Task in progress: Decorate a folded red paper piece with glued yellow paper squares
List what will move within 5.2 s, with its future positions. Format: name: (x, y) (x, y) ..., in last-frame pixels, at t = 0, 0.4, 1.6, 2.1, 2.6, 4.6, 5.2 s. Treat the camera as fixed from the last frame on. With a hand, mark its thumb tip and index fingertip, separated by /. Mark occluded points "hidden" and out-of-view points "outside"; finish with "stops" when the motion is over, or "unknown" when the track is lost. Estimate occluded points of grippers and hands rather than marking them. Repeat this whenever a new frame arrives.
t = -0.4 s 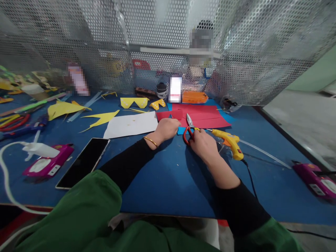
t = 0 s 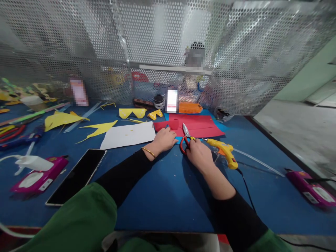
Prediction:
white paper sheet: (129, 135) (129, 135) (131, 136) (134, 150) (133, 151) (124, 142) (124, 142)
left hand: (178, 141)/(174, 140) (162, 130)/(165, 130) (151, 133)/(144, 124) (160, 158)/(156, 141) (150, 173)/(146, 157) (136, 124)/(141, 123) (140, 123)/(141, 122)

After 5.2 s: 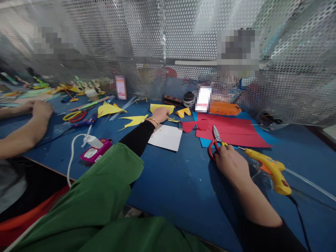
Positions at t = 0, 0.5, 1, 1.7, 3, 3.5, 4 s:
scissors with red and yellow handles: (218, 141) (219, 140) (219, 141) (219, 141) (190, 156) (195, 158) (196, 159)
narrow yellow paper strip: (171, 119) (171, 119) (171, 118) (180, 104) (160, 144) (185, 148) (197, 156)
left hand: (167, 118)/(169, 117) (169, 118)/(169, 117) (170, 118)/(170, 115) (172, 106)/(175, 106) (169, 129)/(169, 132) (184, 142)/(184, 145) (188, 145)/(188, 148)
right hand: (217, 152)/(220, 154) (217, 153)/(219, 153) (218, 152)/(220, 153) (223, 154)/(225, 152) (200, 177)/(205, 160) (202, 175)/(206, 165) unknown

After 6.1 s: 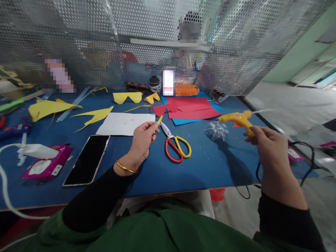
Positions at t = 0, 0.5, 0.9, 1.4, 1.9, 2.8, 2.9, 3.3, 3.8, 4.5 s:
narrow yellow paper strip: (159, 122) (161, 123) (162, 122) (162, 123) (164, 124) (158, 122) (158, 120) (161, 127) (164, 133) (175, 138)
yellow hot glue gun: (240, 119) (222, 129) (222, 128) (223, 126) (224, 123) (226, 126) stops
left hand: (159, 124)/(159, 126) (160, 125)/(160, 127) (162, 125)/(162, 127) (161, 125)/(162, 127) (162, 126)/(164, 129) (159, 124)/(160, 128) (164, 122)/(161, 130) (172, 126)/(162, 139) (166, 125)/(170, 136) (175, 139)/(175, 143)
right hand: (251, 127)/(247, 130) (231, 135)/(230, 139) (224, 140)/(230, 120) unknown

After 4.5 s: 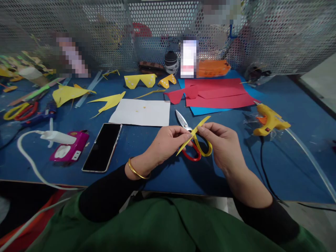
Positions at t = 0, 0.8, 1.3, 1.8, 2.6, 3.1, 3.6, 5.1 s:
scissors with red and yellow handles: (188, 130) (188, 130) (187, 129) (205, 124) (209, 148) (209, 153) (206, 152) (210, 158)
narrow yellow paper strip: (193, 133) (193, 135) (186, 127) (178, 118) (185, 124) (186, 124) (190, 130) (135, 109)
left hand: (193, 134)/(192, 140) (194, 139)/(194, 142) (184, 133)/(185, 132) (176, 124)/(178, 125) (184, 127)/(188, 131) (185, 125)/(189, 131) (188, 131)/(190, 139) (138, 113)/(138, 118)
right hand: (197, 127)/(198, 130) (197, 127)/(197, 132) (198, 145)/(197, 138) (203, 141)/(202, 127) (204, 165)/(201, 147) (206, 170)/(202, 151) (203, 169)/(198, 153) (184, 131)/(182, 121)

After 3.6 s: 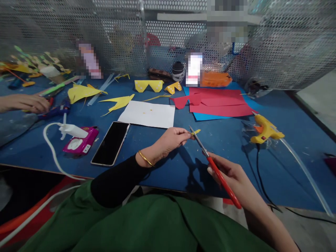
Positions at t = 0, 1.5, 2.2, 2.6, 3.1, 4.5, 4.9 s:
scissors with red and yellow handles: (206, 153) (210, 160) (210, 160) (213, 143) (218, 143) (204, 151) (203, 151)
white paper sheet: (148, 114) (148, 114) (163, 123) (170, 131) stops
narrow yellow paper strip: (193, 133) (146, 110) (154, 116) (163, 129) (183, 128) (185, 132) (185, 132)
left hand: (191, 134)/(193, 141) (148, 114)/(147, 118) (155, 117)/(155, 122) (161, 131)/(161, 134) (181, 132)/(182, 132) (184, 133)/(185, 134) (184, 134)/(185, 136)
right hand: (203, 168)/(199, 154) (187, 134)/(185, 124) (185, 143)/(180, 141) (208, 149)/(210, 143) (222, 156)/(225, 144) (202, 161)/(196, 148) (201, 158)/(196, 148)

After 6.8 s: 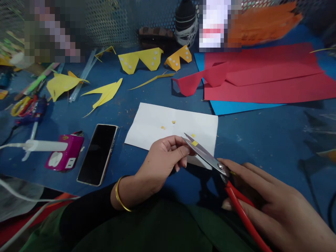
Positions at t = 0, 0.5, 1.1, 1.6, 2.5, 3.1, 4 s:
scissors with red and yellow handles: (222, 169) (223, 170) (231, 165) (224, 167) stops
left hand: (192, 147)/(191, 150) (192, 147)/(191, 150) (191, 146)/(191, 142) (190, 145)/(188, 139) (193, 148)/(190, 142) (194, 148)/(191, 146) (193, 145)/(192, 153)
right hand: (223, 195)/(213, 164) (223, 192)/(214, 162) (227, 193)/(220, 160) (221, 200)/(218, 161) (221, 195)/(214, 162) (222, 194)/(213, 163) (221, 198)/(217, 161)

